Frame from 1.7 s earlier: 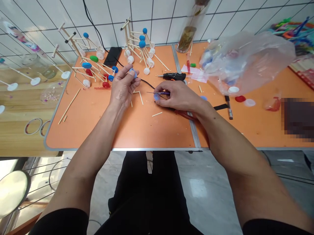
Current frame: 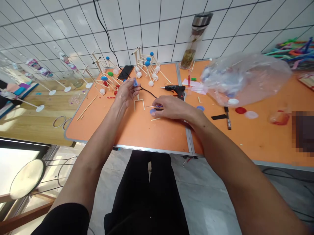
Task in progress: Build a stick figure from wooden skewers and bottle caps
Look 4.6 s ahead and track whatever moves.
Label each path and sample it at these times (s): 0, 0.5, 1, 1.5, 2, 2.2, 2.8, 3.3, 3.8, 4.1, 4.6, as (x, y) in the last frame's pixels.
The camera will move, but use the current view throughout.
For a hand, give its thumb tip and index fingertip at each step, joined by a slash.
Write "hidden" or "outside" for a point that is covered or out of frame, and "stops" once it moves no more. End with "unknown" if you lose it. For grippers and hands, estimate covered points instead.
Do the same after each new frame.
light blue bottle cap: (136, 83) (147, 85) (149, 87) (148, 87) (155, 91) (156, 93) (155, 91) (156, 92) (155, 90) (150, 86) (150, 86)
small purple-handled scissors: (158, 106) (164, 88) (165, 87) (163, 90) (168, 83) (167, 85) (166, 88) (164, 90) (165, 90) (164, 87) (162, 89)
left hand: (135, 75)/(135, 79) (147, 84)/(147, 78) (148, 84)/(150, 81) (146, 83)/(151, 82) (152, 86)/(155, 91) (154, 87)/(157, 92) (154, 88)/(154, 91) (155, 89)/(152, 91) (154, 89)/(152, 90) (148, 85)/(149, 82) (147, 84)/(149, 77)
right hand: (154, 114)/(154, 109) (160, 87)/(164, 96) (160, 87)/(163, 93) (157, 92)/(160, 93) (160, 82)/(163, 91) (158, 83)/(160, 92) (156, 92)/(159, 92) (153, 95)/(157, 89) (152, 92)/(157, 87) (157, 87)/(156, 87) (155, 89)/(158, 93)

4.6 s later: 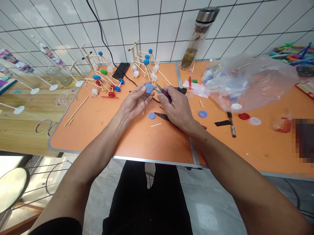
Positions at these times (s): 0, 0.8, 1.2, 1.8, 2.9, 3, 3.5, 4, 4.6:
small purple-handled scissors: (163, 93) (159, 95) (159, 92) (158, 92) (157, 94) (157, 94) (157, 94) (157, 93) (159, 90)
right hand: (156, 93)/(158, 97) (157, 97)/(153, 94) (159, 97)/(154, 89) (158, 98)/(154, 86) (160, 98)/(156, 93) (160, 98)/(156, 92) (159, 98)/(155, 90) (159, 98)/(155, 90) (161, 96)/(155, 87)

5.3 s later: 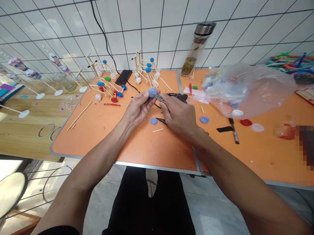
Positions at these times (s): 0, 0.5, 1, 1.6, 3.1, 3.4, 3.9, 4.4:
left hand: (150, 91)/(153, 91) (150, 92)/(153, 93) (151, 91)/(153, 93) (151, 91)/(153, 94) (158, 95)/(156, 95) stops
right hand: (161, 102)/(158, 98) (162, 103)/(158, 97) (161, 104)/(159, 99) (162, 103)/(156, 101) (158, 101)/(156, 108) (163, 105)/(158, 105) (160, 104)/(156, 104) (164, 107)/(160, 103)

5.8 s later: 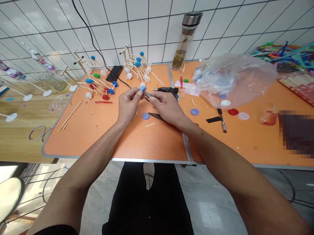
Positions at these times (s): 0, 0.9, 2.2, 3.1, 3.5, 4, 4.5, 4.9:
small purple-handled scissors: hidden (147, 96) hidden (148, 97) (148, 97) (149, 97) (149, 97) (157, 93)
left hand: (145, 90)/(145, 90) (141, 88)/(142, 91) (143, 89)/(141, 92) (142, 87)/(139, 90) (145, 89)/(141, 93) (145, 89)/(141, 93) (145, 88)/(141, 93) (138, 84)/(137, 89)

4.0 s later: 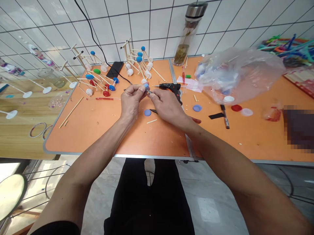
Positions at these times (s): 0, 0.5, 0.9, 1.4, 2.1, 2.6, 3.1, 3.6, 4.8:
small purple-handled scissors: (151, 93) (150, 93) (159, 88) (152, 89) (152, 90) (150, 93) stops
left hand: (147, 84)/(143, 89) (147, 83)/(142, 88) (139, 80)/(138, 85) (141, 82)/(140, 86) (146, 82)/(143, 87) (148, 86)/(147, 82) (151, 83)/(143, 92) (150, 86)/(143, 92) (152, 84)/(145, 88)
right hand: (150, 94)/(149, 101) (152, 93)/(150, 99) (155, 91)/(155, 89) (152, 93)/(151, 92) (153, 93)/(149, 94) (148, 94)/(155, 102) (150, 98)/(150, 103) (149, 99)/(147, 102) (148, 94)/(151, 102)

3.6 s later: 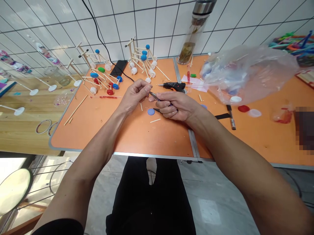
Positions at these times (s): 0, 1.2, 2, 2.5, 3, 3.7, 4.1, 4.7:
light blue bottle cap: hidden (150, 87) (152, 94) (150, 86) (150, 94) (147, 85) (151, 88) (151, 88)
left hand: (154, 84)/(148, 90) (157, 83)/(150, 87) (157, 84)/(149, 94) (152, 89)/(150, 86) (156, 83)/(149, 90) (145, 79)/(146, 80) (154, 82)/(152, 83) (157, 88)/(151, 85)
right hand: (153, 97)/(151, 100) (152, 93)/(155, 101) (156, 99)/(157, 104) (154, 93)/(155, 98) (156, 96)/(156, 100) (156, 93)/(158, 93) (156, 94)/(158, 94) (153, 94)/(153, 101)

